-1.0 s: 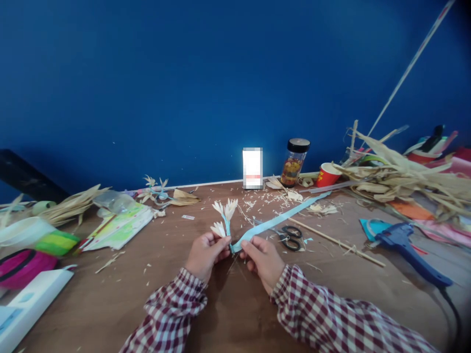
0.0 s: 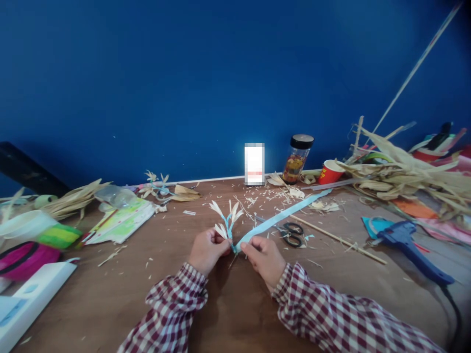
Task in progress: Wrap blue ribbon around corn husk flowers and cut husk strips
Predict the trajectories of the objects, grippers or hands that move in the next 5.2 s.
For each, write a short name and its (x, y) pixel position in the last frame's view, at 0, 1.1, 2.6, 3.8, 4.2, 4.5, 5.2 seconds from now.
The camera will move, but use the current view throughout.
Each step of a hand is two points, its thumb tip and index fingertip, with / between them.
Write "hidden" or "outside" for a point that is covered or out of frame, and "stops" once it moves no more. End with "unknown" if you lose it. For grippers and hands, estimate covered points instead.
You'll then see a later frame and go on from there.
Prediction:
corn husk flower sprig: (228, 226) (231, 228) (237, 231) stops
light blue ribbon: (282, 215) (285, 213) (290, 208) stops
left hand: (235, 242)/(229, 239) (233, 246)/(230, 243) (230, 235)/(231, 234) (234, 283)/(239, 262) (235, 283)/(239, 257) (234, 283)/(240, 259) (226, 250)/(226, 248)
right hand: (241, 242)/(249, 257) (240, 250)/(238, 248) (240, 237)/(240, 234) (252, 257)/(247, 257) (253, 258)/(245, 256) (252, 259)/(246, 257) (257, 246)/(250, 242)

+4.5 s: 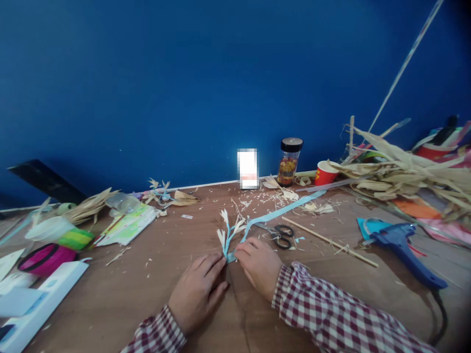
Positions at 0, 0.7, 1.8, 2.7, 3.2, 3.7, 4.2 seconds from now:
corn husk flower sprig: (229, 235) (229, 235) (135, 212) (155, 212) (145, 208) (170, 221) (175, 217)
light blue ribbon: (278, 213) (278, 213) (195, 231) (215, 214) (213, 226) (212, 228) (227, 226)
left hand: (222, 283)/(229, 260) (215, 251)/(217, 249) (137, 227)/(132, 225) (160, 222)/(163, 215) (145, 210)/(145, 209) (176, 221)/(175, 215) (181, 221)/(178, 214)
right hand: (240, 260)/(235, 258) (244, 248)/(238, 243) (263, 218)/(263, 221) (253, 217)/(251, 213) (250, 228)/(247, 229) (181, 211)/(184, 203) (248, 222)/(258, 220)

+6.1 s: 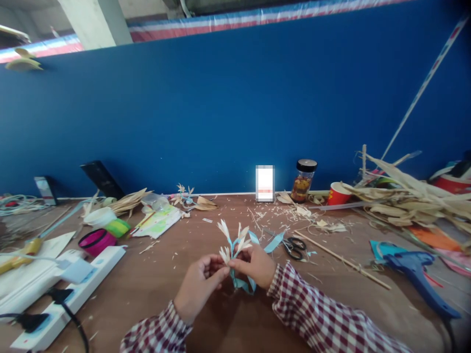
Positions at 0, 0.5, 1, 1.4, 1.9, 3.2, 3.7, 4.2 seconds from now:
corn husk flower sprig: (233, 249) (236, 247) (238, 244) (237, 237) (194, 205) (193, 211) stops
light blue ribbon: (253, 238) (271, 245) (273, 243) (272, 245) (230, 225) (242, 214) stops
left hand: (231, 269)/(226, 263) (232, 259)/(226, 262) (235, 264)/(232, 268) (236, 266)/(233, 270) (202, 220)/(200, 221) (191, 227)/(193, 227) (204, 224)/(204, 221) (248, 255)/(246, 239)
right hand: (228, 263)/(229, 264) (233, 258)/(233, 254) (235, 253)/(234, 249) (234, 253)/(231, 249) (247, 232)/(247, 229) (207, 238)/(209, 236) (256, 298)/(252, 292) (322, 306)/(314, 305)

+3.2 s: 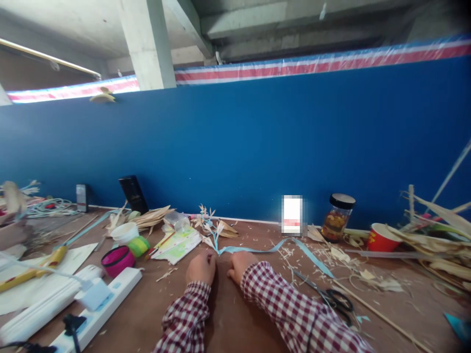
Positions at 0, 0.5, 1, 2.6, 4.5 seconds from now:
black-handled scissors: (331, 299) (331, 299) (331, 299) (324, 288) (337, 298)
left hand: (213, 256)/(215, 256) (229, 255)/(227, 250) (284, 307)/(280, 284) (309, 300)/(313, 292) unknown
right hand: (230, 272)/(232, 270) outside outside (335, 303)/(332, 298) (368, 289)/(357, 278)

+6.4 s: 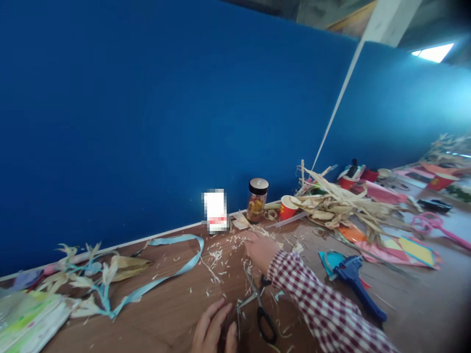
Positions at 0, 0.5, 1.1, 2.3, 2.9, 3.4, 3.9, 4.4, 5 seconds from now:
rectangular corn husk piece: hidden (246, 233) (227, 309) (226, 305) (234, 299) (220, 297) (226, 299) (224, 302) (225, 304)
right hand: (248, 250)/(242, 245) (251, 231)/(250, 225) (233, 304)/(235, 281) (239, 293)/(239, 296) (248, 296)/(241, 294) (238, 312)/(235, 301) (235, 309)/(234, 306) (234, 309)/(235, 303) (233, 314)/(241, 298)

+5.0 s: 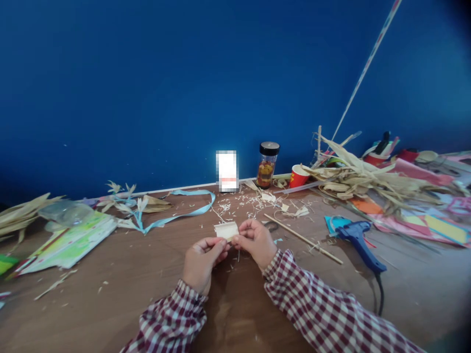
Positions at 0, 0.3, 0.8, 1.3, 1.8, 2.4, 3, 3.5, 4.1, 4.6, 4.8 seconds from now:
black-handled scissors: (270, 227) (270, 227) (270, 227) (270, 227) (270, 227) (270, 227) (270, 227) (270, 227) (270, 227) (270, 227) (260, 242)
rectangular corn husk piece: (227, 231) (226, 232) (228, 234) (230, 234) (225, 233) (222, 240) (223, 239) (225, 238) (204, 229) stops
left hand: (227, 241)/(222, 240) (227, 239)/(213, 230) (228, 240)/(218, 231) (232, 243)/(224, 229) (228, 241)/(225, 232) (231, 247)/(228, 250) (231, 247)/(229, 251) (231, 245)/(230, 250) (215, 233)/(213, 235) stops
right hand: (233, 237)/(241, 231) (234, 236)/(239, 227) (231, 239)/(238, 230) (233, 237)/(241, 229) (235, 235)/(237, 228) (236, 238)/(235, 228) (237, 233)/(241, 225) (239, 233)/(241, 223) (273, 209)/(270, 212) (270, 232)/(263, 232) (273, 234)/(260, 227)

